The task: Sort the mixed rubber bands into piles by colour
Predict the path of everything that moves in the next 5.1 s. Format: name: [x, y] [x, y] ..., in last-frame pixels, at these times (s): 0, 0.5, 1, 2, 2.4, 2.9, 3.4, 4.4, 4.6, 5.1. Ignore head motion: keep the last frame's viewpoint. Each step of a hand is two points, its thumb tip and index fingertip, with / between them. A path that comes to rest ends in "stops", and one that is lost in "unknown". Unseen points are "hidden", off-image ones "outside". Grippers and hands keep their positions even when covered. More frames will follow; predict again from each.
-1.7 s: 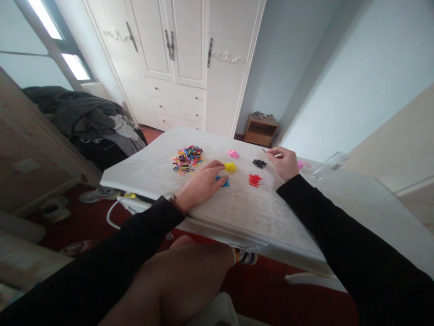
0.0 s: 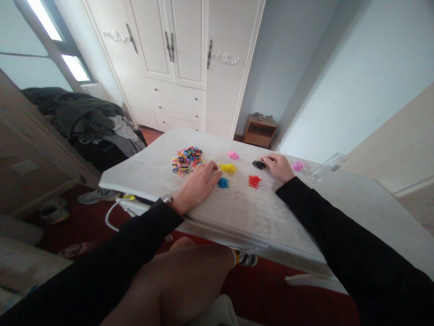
left hand: [221, 172]/[219, 174] [216, 172]/[216, 170] [194, 168]/[196, 167] [190, 161]/[192, 160] [186, 163]/[191, 155] [188, 162]/[191, 156] [186, 161]/[192, 160] [185, 159]/[190, 157] stops

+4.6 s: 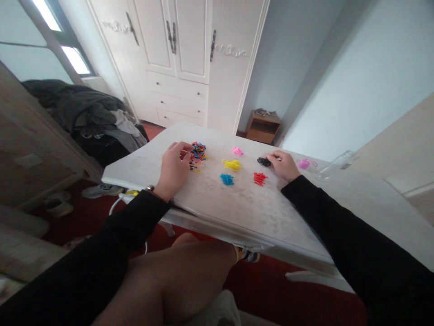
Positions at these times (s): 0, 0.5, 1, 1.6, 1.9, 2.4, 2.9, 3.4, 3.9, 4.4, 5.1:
red rubber band: hidden hidden hidden hidden hidden hidden [197, 164] [199, 163] [203, 163] [233, 178] [257, 162]
pink rubber band: hidden hidden hidden hidden hidden hidden hidden hidden [205, 162] [229, 176] [226, 172]
left hand: [189, 155]/[194, 152] [190, 155]/[193, 152] [192, 156]/[193, 152] [194, 157]/[193, 155] [195, 160]/[193, 155] [197, 160]/[198, 159] [203, 166]/[204, 165] [204, 164]/[206, 162] [206, 163]/[205, 162] [231, 178]/[231, 178] [227, 173]/[228, 176]
right hand: [267, 156]/[265, 161] [268, 156]/[265, 160] [268, 156]/[265, 160] [267, 156]/[265, 161] [267, 156]/[265, 161] [267, 156]/[265, 160] [267, 156]/[265, 160] [268, 156]/[265, 159] [268, 154]/[265, 157] [236, 182]/[233, 181] [260, 163]/[261, 165]

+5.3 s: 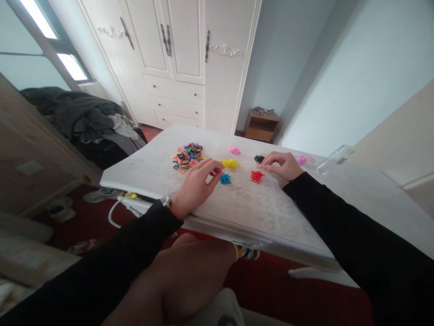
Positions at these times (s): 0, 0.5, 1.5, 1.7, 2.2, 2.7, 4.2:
pink rubber band: [221, 171] [220, 168] [232, 140] [235, 144] hidden hidden hidden
left hand: [220, 172]/[223, 173] [218, 172]/[222, 171] [231, 143]/[232, 139] [232, 147]/[235, 144] [212, 131]/[215, 128] [196, 171]/[195, 172] [207, 155]/[212, 153]
right hand: [261, 167]/[262, 167] [257, 169]/[253, 171] [258, 159]/[255, 165] [258, 157]/[254, 164] [259, 158]/[256, 164] stops

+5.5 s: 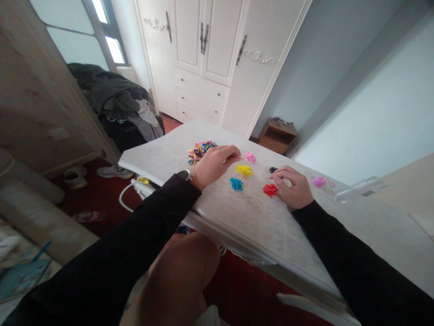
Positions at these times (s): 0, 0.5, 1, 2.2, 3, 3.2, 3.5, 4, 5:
red rubber band: [239, 159] [244, 171] [245, 173] [275, 185] hidden hidden hidden hidden hidden
black rubber band: hidden hidden hidden hidden [243, 177] [243, 177] [253, 175] [286, 168] hidden
left hand: [238, 157]/[238, 159] [249, 172]/[245, 175] [248, 174]/[245, 177] [242, 172]/[241, 171] [244, 178]/[245, 176] [244, 180]/[246, 177] [245, 178]/[245, 176] [243, 169]/[244, 174] [244, 172]/[244, 175]
right hand: [274, 176]/[270, 182] [256, 195]/[247, 180] [256, 196]/[247, 178] [279, 172]/[274, 185] [254, 201]/[243, 184] [254, 201]/[243, 182] [259, 197]/[249, 180] [296, 166]/[290, 168] [262, 193]/[253, 187]

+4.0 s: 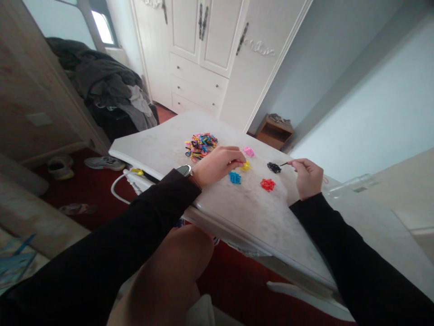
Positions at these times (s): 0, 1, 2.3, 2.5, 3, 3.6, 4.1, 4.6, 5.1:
red rubber band: hidden [234, 163] [263, 158] [263, 158] [265, 161] [273, 179] [271, 180] hidden hidden
left hand: [242, 163]/[243, 168] [243, 165]/[243, 169] [234, 160]/[235, 159] [233, 162]/[238, 160] [229, 161]/[239, 162] [228, 161]/[236, 160] [228, 162]/[236, 161] [229, 162]/[236, 161] [218, 156]/[227, 157]
right hand: [294, 162]/[287, 163] [261, 187]/[252, 181] [267, 180]/[262, 166] [268, 180]/[262, 165] [274, 177]/[265, 170] [282, 169]/[275, 179] [271, 176]/[271, 187] [264, 179]/[259, 179] [268, 177]/[262, 176]

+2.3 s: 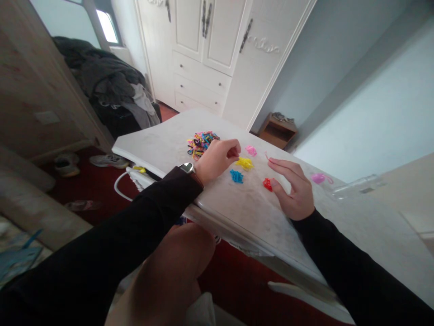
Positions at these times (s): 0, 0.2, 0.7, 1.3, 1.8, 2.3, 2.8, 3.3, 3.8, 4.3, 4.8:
red rubber band: [267, 157] [266, 156] [269, 159] [276, 178] [273, 179] hidden hidden hidden hidden hidden hidden
left hand: [236, 159]/[237, 157] [235, 161]/[240, 159] [232, 159]/[241, 160] [230, 160]/[239, 158] [231, 160]/[238, 159] [231, 160]/[238, 160] [220, 155]/[229, 156] [196, 144]/[205, 143] [202, 152]/[210, 151] [204, 146]/[212, 142] [210, 148]/[211, 147]
right hand: [270, 179]/[265, 164] [271, 179]/[265, 164] [277, 175]/[268, 169] [285, 168]/[278, 178] [274, 175]/[273, 187] [267, 177]/[262, 178] [271, 176]/[265, 175] [272, 175]/[266, 174] [272, 176]/[265, 176] stops

